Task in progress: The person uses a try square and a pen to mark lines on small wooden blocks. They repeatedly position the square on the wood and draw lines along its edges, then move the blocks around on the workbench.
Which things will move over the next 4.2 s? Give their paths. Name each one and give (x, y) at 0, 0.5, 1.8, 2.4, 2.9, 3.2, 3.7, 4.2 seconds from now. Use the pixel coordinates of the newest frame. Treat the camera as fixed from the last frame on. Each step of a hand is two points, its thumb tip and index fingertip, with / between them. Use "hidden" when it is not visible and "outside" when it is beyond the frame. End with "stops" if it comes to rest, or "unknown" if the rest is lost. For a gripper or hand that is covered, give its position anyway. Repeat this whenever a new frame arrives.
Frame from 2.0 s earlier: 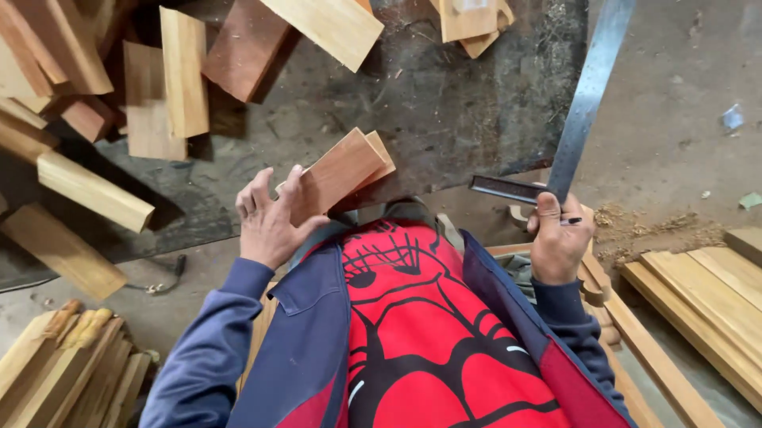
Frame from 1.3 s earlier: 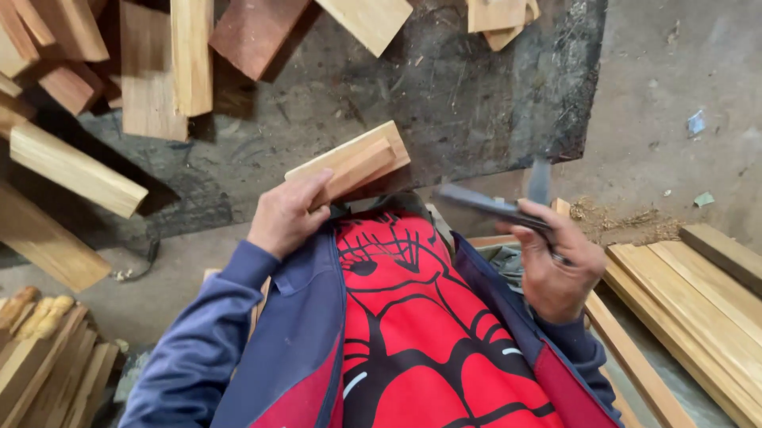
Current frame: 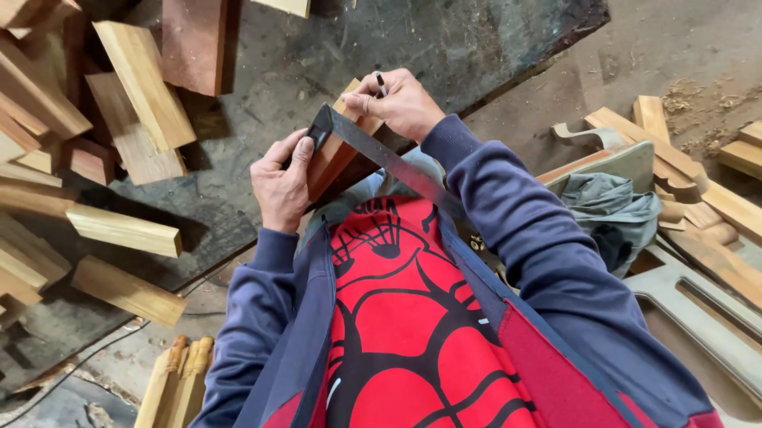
metal try square with black handle: (367, 145) (365, 144) (366, 145) (369, 143) (361, 142) (361, 143) (345, 142) (324, 145)
ballpoint pen with black ends: (381, 84) (381, 84) (385, 86) (411, 75) (383, 136) (361, 120) (373, 87) (388, 85)
reddish-brown wooden block: (333, 151) (331, 147) (334, 146) (335, 144) (328, 142) (322, 147) (323, 150) (316, 156)
left hand: (306, 139)/(307, 129) (305, 140)/(307, 130) (306, 139)/(306, 130) (307, 137)/(307, 128) (305, 134)/(300, 123) (303, 135)/(299, 123) (296, 137)/(294, 127) (275, 143)/(277, 131)
right hand: (343, 96)/(352, 106) (346, 94)/(346, 98) (352, 100)/(345, 97) (405, 42)/(384, 73) (364, 134)/(362, 133) (347, 122)/(345, 120) (344, 87)/(367, 118) (359, 109)/(356, 91)

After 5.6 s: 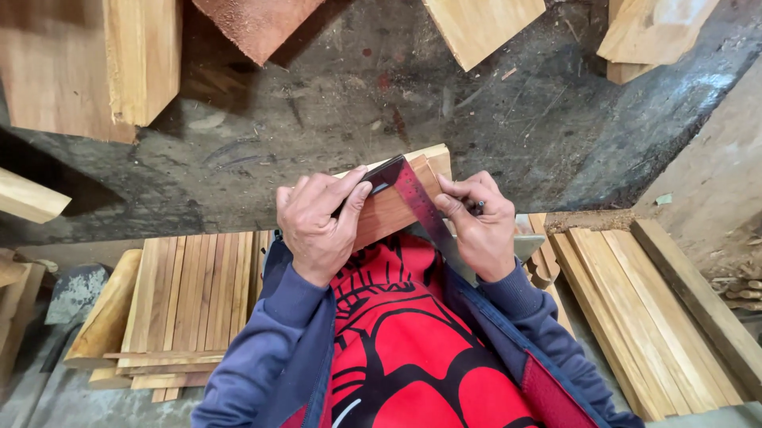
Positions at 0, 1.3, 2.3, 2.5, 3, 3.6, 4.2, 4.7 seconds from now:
metal try square with black handle: (418, 202) (421, 201) (423, 205) (423, 205) (429, 208) (423, 213) (427, 218) (473, 279)
ballpoint pen with black ends: (475, 207) (474, 206) (460, 219) (469, 233) (487, 259) (478, 235) (470, 216) (543, 312)
reddish-brown wooden block: (383, 208) (386, 206) (386, 214) (388, 213) (397, 216) (384, 228) (389, 223) (444, 315)
left hand: (366, 185)/(364, 171) (368, 183)/(367, 170) (371, 187)/(367, 173) (372, 187)/(369, 173) (377, 188)/(371, 174) (374, 196)/(368, 182) (376, 199)/(373, 184) (426, 323)/(421, 290)
right hand: (438, 194)/(442, 179) (437, 194)/(442, 176) (445, 217)/(448, 208) (458, 230)/(458, 226) (475, 249)/(472, 247) (455, 213)/(453, 200) (445, 197)/(444, 195) (508, 338)/(505, 323)

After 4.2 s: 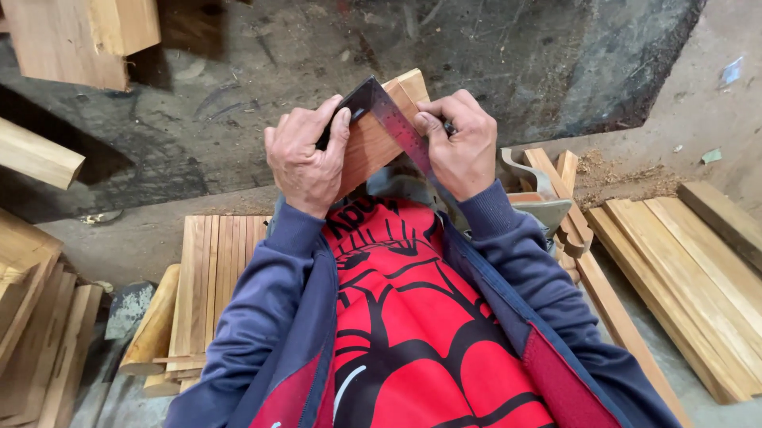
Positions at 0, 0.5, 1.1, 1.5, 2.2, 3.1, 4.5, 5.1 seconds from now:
metal try square with black handle: (401, 128) (418, 123) (677, 209) (422, 101) (339, 75) (356, 85) (355, 86) (335, 71)
ballpoint pen with black ends: (449, 128) (540, 217) (657, 331) (553, 252) (416, 148) (424, 160) (424, 161) (471, 142)
reddish-brown wooden block: (367, 143) (400, 174) (357, 152) (354, 132) (366, 128) (366, 127) (365, 127) (344, 124)
left hand: (347, 113)/(341, 99) (378, 176)/(373, 151) (351, 161)/(382, 167) (384, 164)/(325, 117) (386, 172)/(383, 126) (385, 162)/(392, 132) (384, 162)/(392, 132) (387, 163)/(386, 127)
right hand: (421, 112)/(419, 109) (470, 193)/(469, 184) (645, 285)/(674, 275) (457, 170)/(462, 159) (379, 144)/(380, 143) (401, 150)/(394, 154) (402, 151)/(395, 155) (469, 128)/(440, 129)

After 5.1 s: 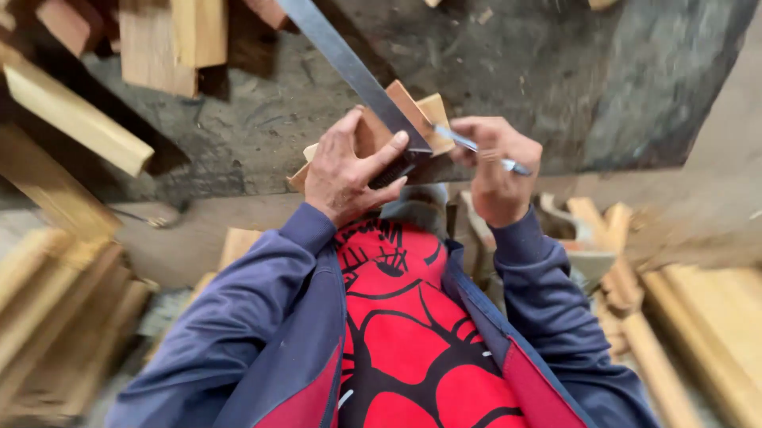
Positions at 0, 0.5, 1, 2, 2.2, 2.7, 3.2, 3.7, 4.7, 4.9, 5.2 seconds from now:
metal try square with black handle: (363, 86) (364, 87) (367, 89) (368, 88) (372, 88) (638, 41) (629, 103) (556, 133) (435, 135) (432, 134) (428, 133)
ballpoint pen with black ends: (480, 150) (415, 122) (420, 127) (472, 153) (517, 154) (640, 156) outside (687, 137) (551, 62) (552, 55) (546, 57)
reddish-brown wooden block: (367, 133) (354, 150) (354, 153) (352, 147) (354, 145) (377, 143) (401, 165) (384, 154) (372, 135) stops
left hand: (406, 174)/(405, 137) (396, 168)/(392, 132) (393, 168)/(390, 131) (397, 166)/(394, 129) (401, 168)/(398, 130) (364, 189)/(347, 130) (370, 202)/(383, 162) (349, 205)/(343, 180) (326, 188)/(343, 195) stops
right hand: (476, 134)/(452, 137) (399, 120)/(399, 112) (403, 120)/(398, 119) (450, 142)/(452, 148) (437, 136)/(435, 146) (686, 130)/(665, 128) (728, 139)/(702, 145) (638, 134)/(625, 140) (501, 80)/(510, 98) (503, 77)/(511, 93) (498, 75)/(508, 93)

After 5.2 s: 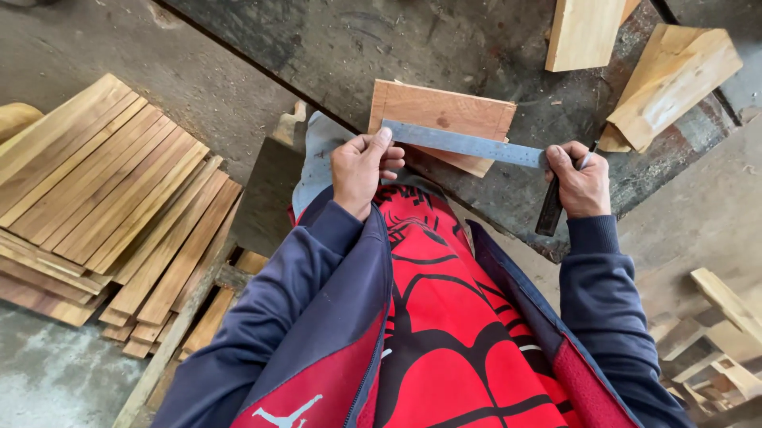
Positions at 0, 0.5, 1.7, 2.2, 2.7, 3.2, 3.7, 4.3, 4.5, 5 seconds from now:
metal try square with black handle: (491, 150) (487, 147) (492, 142) (487, 136) (481, 137) (481, 140) (485, 142) (498, 142) (497, 143) (492, 153)
ballpoint pen with black ends: (586, 158) (577, 150) (575, 144) (586, 137) (591, 140) (585, 137) (583, 140) (583, 140) (585, 142) (578, 160)
left hand: (387, 130)/(391, 144) (389, 130)/(390, 144) (387, 130)/(390, 145) (391, 121)/(398, 139) (387, 118)/(395, 138) (386, 129)/(387, 138) (393, 132)/(377, 139) (398, 128)/(384, 119) (393, 130)/(381, 121) (418, 129)/(404, 102)

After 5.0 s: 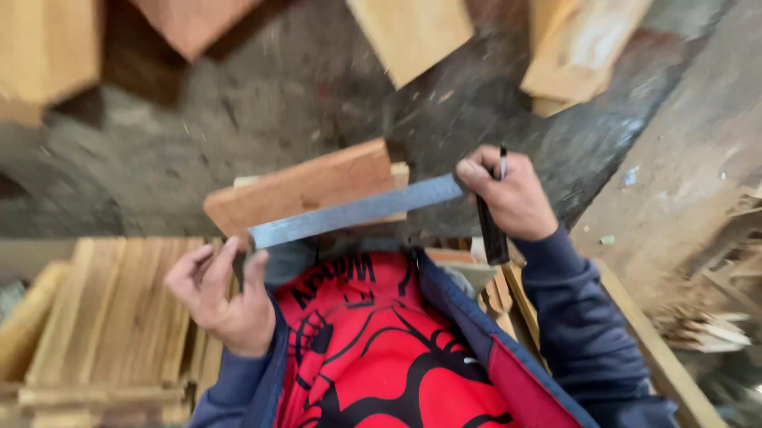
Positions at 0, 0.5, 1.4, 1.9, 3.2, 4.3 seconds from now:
metal try square with black handle: (391, 203) (515, 160) (541, 162) (545, 162) (482, 339) (406, 214)
ballpoint pen with black ends: (502, 165) (572, 200) (564, 198) (585, 228) outside (436, 249)
reddish-brown wooden block: (302, 194) (364, 126) outside hidden hidden hidden
pale wooden block: (339, 204) (339, 204) (339, 204) (355, 202) (338, 231) (389, 205)
left hand: (273, 247)/(235, 231) (434, 199)/(368, 97) unknown
right hand: (465, 162)/(468, 180) (569, 184)/(555, 195) (582, 182)/(565, 191) (591, 207)/(570, 216) (452, 403)/(464, 368) (416, 217)/(422, 208)

